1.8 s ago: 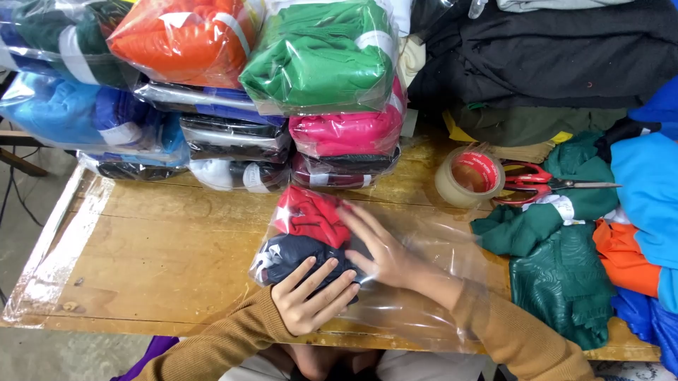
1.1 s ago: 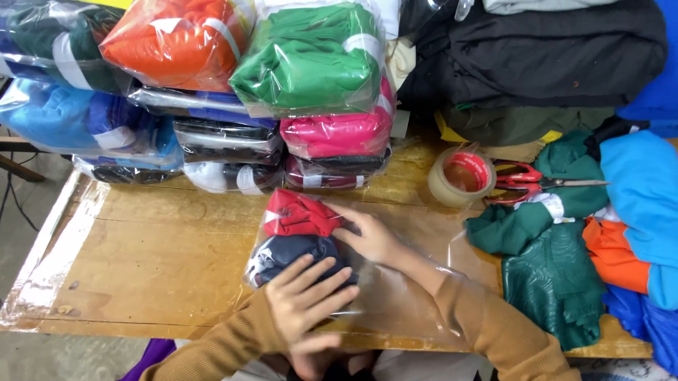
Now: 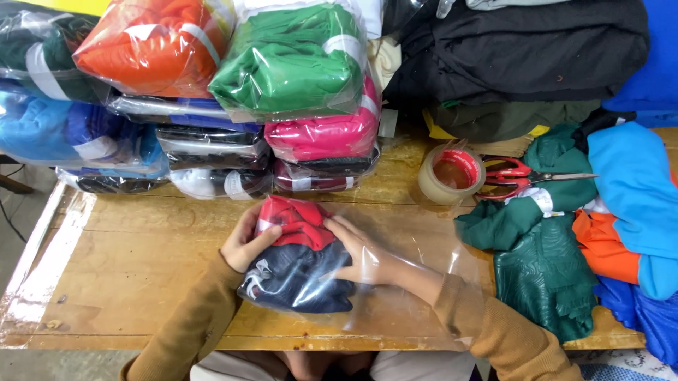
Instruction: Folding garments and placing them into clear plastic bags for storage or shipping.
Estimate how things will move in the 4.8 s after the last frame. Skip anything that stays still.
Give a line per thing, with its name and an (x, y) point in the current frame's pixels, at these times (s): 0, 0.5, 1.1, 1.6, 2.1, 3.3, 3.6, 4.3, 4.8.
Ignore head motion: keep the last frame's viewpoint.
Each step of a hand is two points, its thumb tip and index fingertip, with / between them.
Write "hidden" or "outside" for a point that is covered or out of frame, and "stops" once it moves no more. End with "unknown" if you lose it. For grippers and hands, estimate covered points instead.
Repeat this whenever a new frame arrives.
black garment in small clear bag: (408, 11) (408, 11) (408, 11) (408, 11) outside (392, 280) (392, 268) (398, 277) (411, 276)
left hand: (286, 231)/(276, 202) (310, 282)/(291, 212) (320, 280)/(319, 225) (362, 250)/(356, 215) (365, 242)/(360, 203) (384, 328)/(386, 218) (379, 323)/(385, 218) (416, 214)/(402, 203) (409, 203)/(405, 199)
right hand: (328, 282)/(326, 221) (337, 316)/(330, 216) (380, 283)/(352, 246) (453, 159)/(471, 120) outside (395, 222)/(407, 194) (411, 207)/(407, 184) (418, 183)/(413, 183) (428, 175)/(420, 183)

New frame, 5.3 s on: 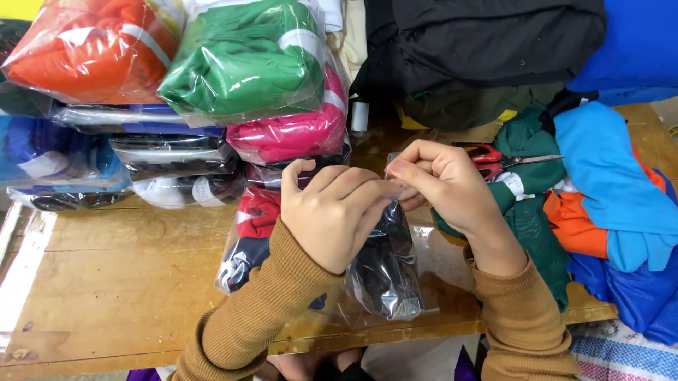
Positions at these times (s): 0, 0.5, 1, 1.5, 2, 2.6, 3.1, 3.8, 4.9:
black garment in small clear bag: (383, 262) (372, 261) (330, 263) (329, 262) (334, 262) (367, 261) (367, 262) (374, 266) (378, 266)
left hand: (386, 187)/(387, 189) (375, 196)/(375, 189) (314, 213)/(311, 201) (311, 213)/(309, 200) (320, 212)/(315, 200) (375, 207)/(374, 186) (380, 209)/(378, 189) (388, 216)/(379, 171) (394, 206)/(392, 187)
right hand: (390, 166)/(389, 176) (436, 152)/(434, 146) (375, 134)/(377, 139) (368, 160)/(367, 167) (408, 156)/(413, 155) (449, 148)/(448, 148) (477, 145)/(478, 133) (413, 184)/(436, 167) (406, 182)/(414, 165)

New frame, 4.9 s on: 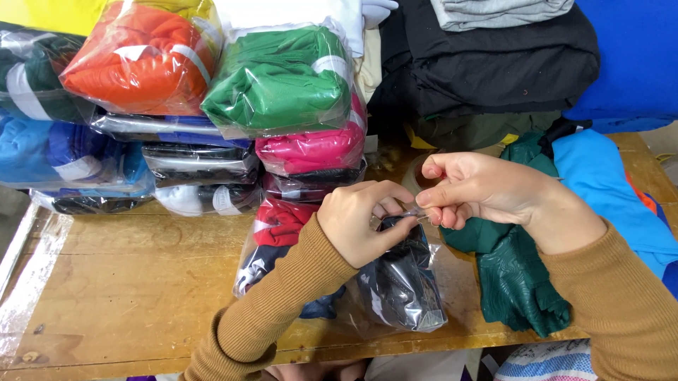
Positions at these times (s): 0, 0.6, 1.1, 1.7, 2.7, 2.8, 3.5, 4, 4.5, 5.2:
black garment in small clear bag: (398, 275) (401, 276) (398, 276) (388, 274) (388, 264) stops
left hand: (413, 220)/(411, 202) (406, 216)/(403, 217) (409, 212)/(406, 210) (408, 216)/(404, 214) (388, 216)/(402, 214) (387, 219)/(401, 215) (370, 231)/(399, 221) (367, 222)/(401, 215) (396, 227)/(391, 215) (388, 214)/(396, 201)
right hand: (422, 198)/(429, 183) (425, 190)/(428, 184) (438, 234)/(429, 186) (408, 221)/(408, 208) (375, 283)/(402, 241) (374, 285)/(401, 242) (374, 286)/(413, 242) (378, 287)/(404, 240) (374, 289)/(404, 224) (376, 293)/(398, 229)

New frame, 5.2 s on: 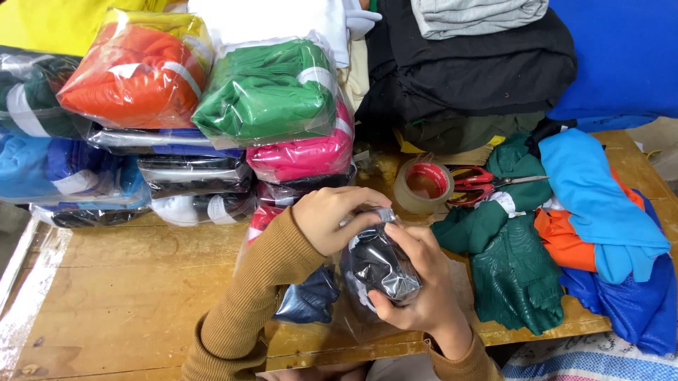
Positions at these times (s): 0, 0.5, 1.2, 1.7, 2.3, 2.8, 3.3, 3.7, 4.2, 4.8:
clear plastic bag with red and navy garments: (295, 270) (295, 270) (295, 270) (295, 270) (284, 283) (284, 273) stops
black garment in small clear bag: (381, 265) (381, 262) (389, 266) (463, 226) (468, 214) (491, 218) (503, 214) (457, 218) (420, 245) (408, 240)
left hand: (380, 216)/(388, 203) (372, 207)/(386, 201) (362, 240)/(396, 222) (310, 209)/(326, 155) (362, 273)/(354, 234) (371, 265)/(373, 243) (416, 257)/(405, 210) (406, 227)/(394, 211) (400, 240)/(398, 227) (395, 232)/(375, 229)
right hand: (371, 293)/(389, 230) (375, 292)/(396, 234) (360, 303)/(394, 248) (437, 261)/(490, 214) (507, 223)/(479, 208) (519, 246)/(506, 209) (544, 236)/(515, 202) (502, 224)/(464, 196) (442, 246)/(410, 263) (421, 236)/(397, 255)

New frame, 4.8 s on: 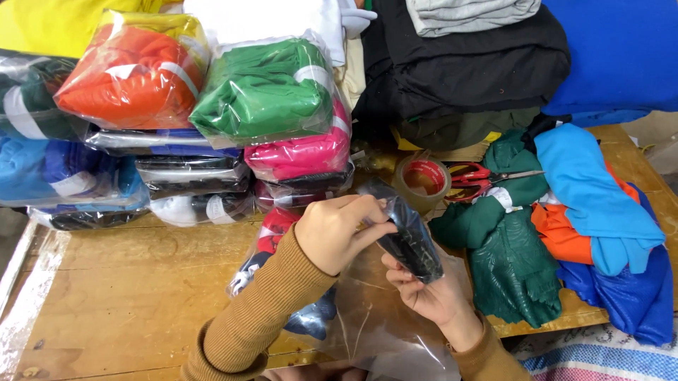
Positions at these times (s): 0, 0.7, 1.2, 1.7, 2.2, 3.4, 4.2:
black garment in small clear bag: (408, 235) (412, 250) (411, 245) (412, 252) (418, 259) (420, 264) (431, 275)
left hand: (395, 226)/(375, 224) (398, 207)/(389, 199) (400, 202)/(392, 193) (390, 184)/(387, 196) (387, 183)/(387, 196) (381, 179)/(387, 194) (376, 181)/(366, 185)
right hand: (421, 232)/(397, 251) (440, 273)/(391, 280) (480, 269)/(472, 246) (414, 202)/(406, 198) (396, 207)/(394, 206) (395, 215)/(410, 226) (402, 236)/(399, 231)

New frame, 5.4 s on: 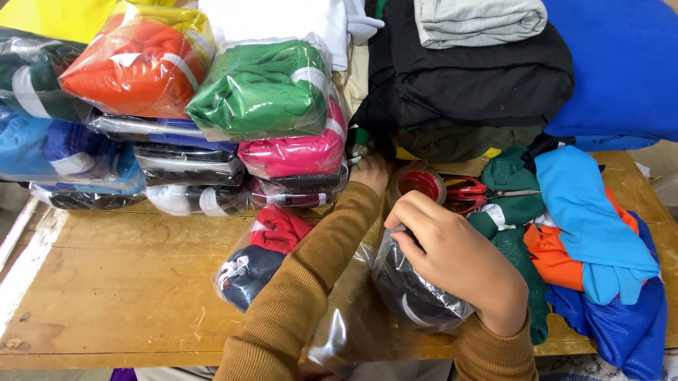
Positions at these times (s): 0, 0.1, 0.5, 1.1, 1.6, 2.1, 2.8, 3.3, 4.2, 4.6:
black garment in small clear bag: (417, 284) (418, 284) (419, 284) (419, 285) (420, 287) (418, 286) (424, 293) (423, 288) (386, 243) (376, 234)
left hand: (378, 168)/(374, 163) (382, 166)/(372, 154) (374, 179)/(366, 172) (377, 175)/(372, 166) (379, 171)/(378, 159) (379, 179)/(388, 156) (358, 167)/(372, 141) (393, 211)/(389, 178) (393, 201)/(393, 188) (372, 186)/(374, 167)
right hand: (396, 231)/(393, 232) (393, 232)/(392, 234) (393, 232)/(393, 238) (392, 234)/(392, 240) (392, 237)/(393, 242) (392, 237)/(391, 242) (392, 244)/(392, 253) (397, 238)/(389, 236) (402, 192)/(394, 185) (452, 185)/(449, 171)

